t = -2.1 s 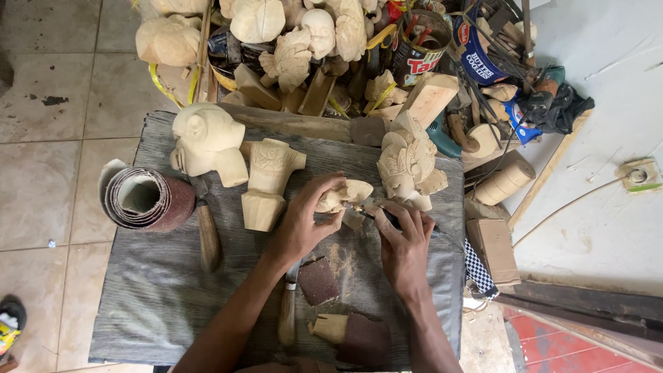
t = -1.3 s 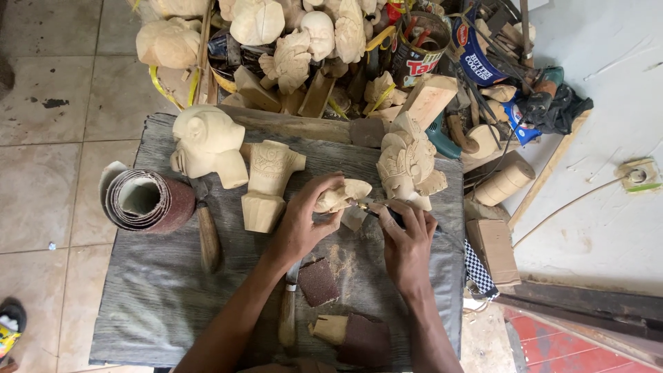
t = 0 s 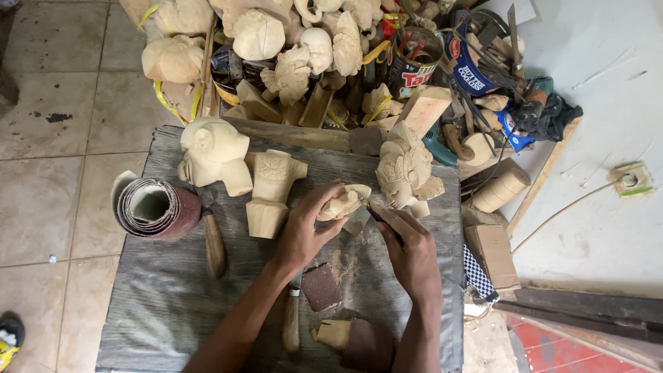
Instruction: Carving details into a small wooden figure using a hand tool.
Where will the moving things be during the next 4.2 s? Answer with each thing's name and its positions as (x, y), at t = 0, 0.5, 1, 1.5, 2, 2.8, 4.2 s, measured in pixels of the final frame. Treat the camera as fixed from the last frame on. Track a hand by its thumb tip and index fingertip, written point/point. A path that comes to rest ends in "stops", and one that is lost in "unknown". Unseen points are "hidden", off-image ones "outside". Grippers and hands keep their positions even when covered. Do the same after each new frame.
small pointed wooden figure head: (344, 202) (343, 201) (341, 194) (341, 182) stops
black rotary carving tool: (385, 223) (386, 225) (384, 196) (367, 203) (370, 206) stops
left hand: (346, 219)/(343, 187) (345, 218)/(341, 182) (342, 211)/(335, 175) (338, 197)/(338, 170) stops
right hand: (378, 224)/(371, 206) (377, 228)/(370, 201) (386, 207)/(389, 187) (364, 209)/(364, 183) (363, 210)/(363, 186) (366, 209)/(368, 184) (368, 209)/(370, 183)

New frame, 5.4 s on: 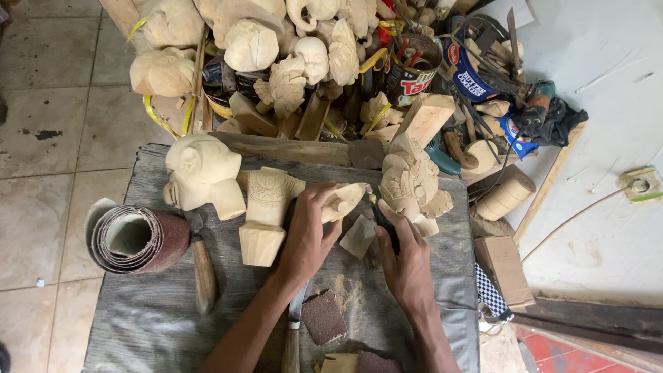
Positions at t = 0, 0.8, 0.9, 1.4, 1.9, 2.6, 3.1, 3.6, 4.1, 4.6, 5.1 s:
black rotary carving tool: (383, 222) (379, 227) (376, 229) (375, 231) (377, 229) (375, 230) (385, 225) (379, 232) (374, 241) stops
right hand: (380, 230)/(382, 204) (370, 233)/(374, 205) (368, 238)/(370, 206) (367, 236)/(369, 207) (369, 235)/(372, 207) (368, 238)/(370, 213) (377, 236)/(383, 216) (372, 240)/(375, 218) (366, 246)/(366, 224) stops

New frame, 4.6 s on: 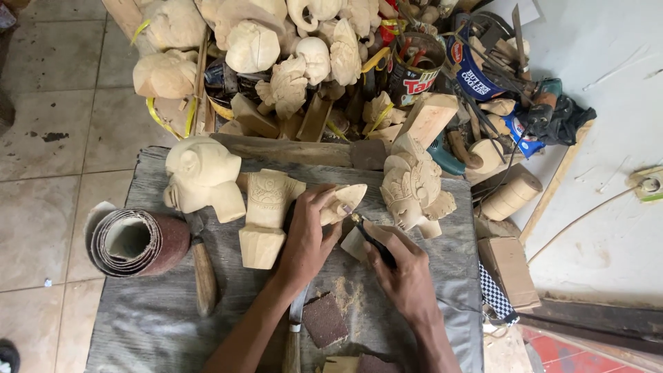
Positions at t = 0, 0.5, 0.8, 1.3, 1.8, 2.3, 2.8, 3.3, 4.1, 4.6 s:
black rotary carving tool: (375, 242) (375, 243) (372, 247) (379, 242) (375, 247) (373, 246) (374, 245) (377, 243) (376, 231) (382, 229)
right hand: (368, 248)/(367, 224) (367, 247)/(366, 224) (363, 252)/(360, 227) (371, 246)/(370, 227) (366, 251)/(364, 229) (364, 251)/(362, 226) (365, 250)/(364, 227) (376, 249)/(370, 234) (371, 238)/(372, 216) (375, 235)/(378, 215)

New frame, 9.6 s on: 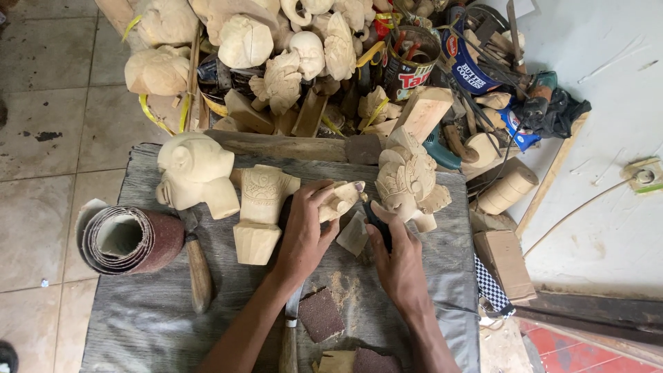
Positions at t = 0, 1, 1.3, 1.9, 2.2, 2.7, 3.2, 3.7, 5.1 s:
right hand: (368, 227)/(370, 203) (366, 232)/(369, 210) (373, 229)/(378, 208) (370, 231)/(374, 208) (363, 235)/(364, 213) (366, 233)/(371, 210) (361, 238)/(365, 207) (364, 232)/(370, 203) (370, 235)/(373, 207)

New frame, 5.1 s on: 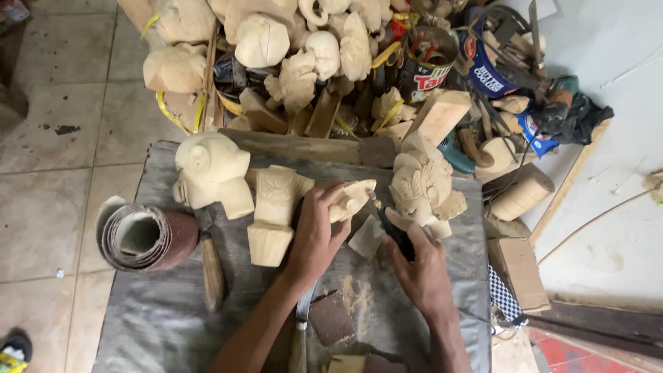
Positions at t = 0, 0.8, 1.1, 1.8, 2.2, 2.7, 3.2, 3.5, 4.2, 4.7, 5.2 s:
black rotary carving tool: (395, 229) (387, 226) (377, 226) (382, 225) (382, 227) (382, 228) (383, 224) (388, 221) stops
right hand: (384, 240)/(388, 211) (378, 241)/(378, 204) (373, 240)/(370, 205) (381, 238)/(378, 205) (382, 240)/(377, 211) (380, 238)/(375, 209) (383, 239)/(382, 208) (385, 233)/(385, 203) (390, 233)/(390, 204) stops

